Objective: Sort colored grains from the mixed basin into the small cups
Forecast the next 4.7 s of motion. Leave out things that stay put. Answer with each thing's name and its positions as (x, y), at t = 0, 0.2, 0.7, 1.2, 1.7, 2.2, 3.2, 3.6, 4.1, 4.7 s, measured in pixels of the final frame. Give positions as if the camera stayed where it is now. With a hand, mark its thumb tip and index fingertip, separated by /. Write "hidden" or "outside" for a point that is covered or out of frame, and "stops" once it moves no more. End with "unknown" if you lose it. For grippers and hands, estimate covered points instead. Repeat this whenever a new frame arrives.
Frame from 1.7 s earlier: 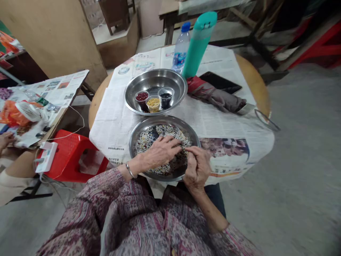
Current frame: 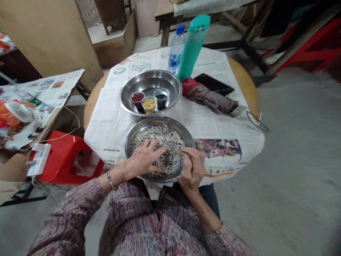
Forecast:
left hand: (162, 168)/(165, 150) (171, 159)/(175, 159) (162, 153)/(158, 139) (172, 147)/(178, 144) (160, 160)/(165, 154) (134, 138)/(139, 136) (132, 134)/(134, 129) stops
right hand: (186, 157)/(180, 151) (186, 157)/(180, 152) (186, 157)/(180, 152) (186, 157)/(180, 151) (186, 157)/(180, 152) (175, 156)/(173, 150) (156, 159)/(152, 152) (164, 134)/(161, 132) (135, 161)/(133, 159) (164, 150)/(162, 145)

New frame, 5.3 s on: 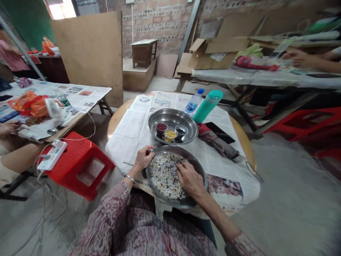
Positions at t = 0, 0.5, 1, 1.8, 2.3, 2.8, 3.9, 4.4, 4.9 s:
right hand: (178, 170)/(174, 167) (171, 177)/(164, 176) (155, 168)/(154, 162) (171, 183)/(166, 181) (184, 173)/(180, 171) (171, 176)/(165, 175) (171, 169)/(164, 167) (181, 168)/(178, 169) (178, 149)/(175, 151)

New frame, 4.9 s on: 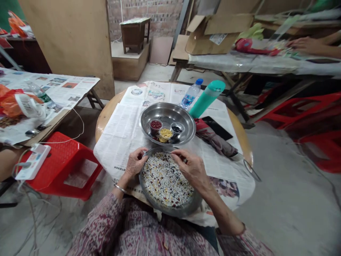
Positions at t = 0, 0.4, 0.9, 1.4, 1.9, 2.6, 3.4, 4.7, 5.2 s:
right hand: (173, 154)/(170, 154) (172, 132)/(170, 131) (156, 126)/(153, 125) (156, 125)/(154, 126) (159, 131)/(156, 131) (162, 160)/(164, 155) (172, 171)/(171, 164) (163, 162)/(163, 156) (172, 182)/(166, 184)

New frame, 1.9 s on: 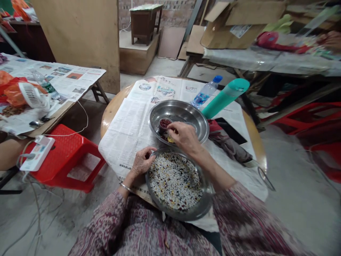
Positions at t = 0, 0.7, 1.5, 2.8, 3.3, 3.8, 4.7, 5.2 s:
right hand: (169, 130)/(165, 130) (170, 160)/(172, 155) (180, 172)/(179, 165) (171, 162)/(171, 155) (179, 184)/(173, 185) (178, 188)/(172, 188) (159, 193)/(153, 191) (172, 168)/(168, 161)

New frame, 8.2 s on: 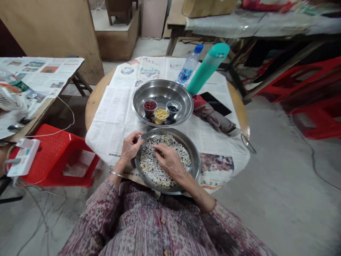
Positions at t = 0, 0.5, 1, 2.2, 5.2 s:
left hand: (142, 140)/(144, 136) (142, 140)/(143, 136) (142, 140)/(143, 135) (142, 139)/(143, 135) (147, 166)/(145, 169)
right hand: (157, 152)/(150, 148) (151, 168)/(144, 165) (173, 144)/(166, 139) (157, 157)/(153, 157) (172, 170)/(173, 173)

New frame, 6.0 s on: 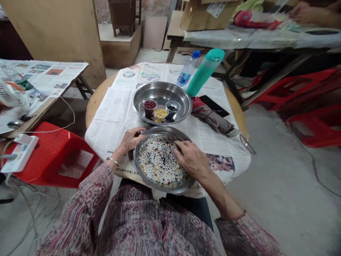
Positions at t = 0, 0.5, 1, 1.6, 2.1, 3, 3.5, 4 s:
right hand: (174, 150)/(173, 145) (153, 162)/(148, 160) (167, 149)/(163, 144) (164, 174)/(159, 175) (159, 160)/(156, 160) unknown

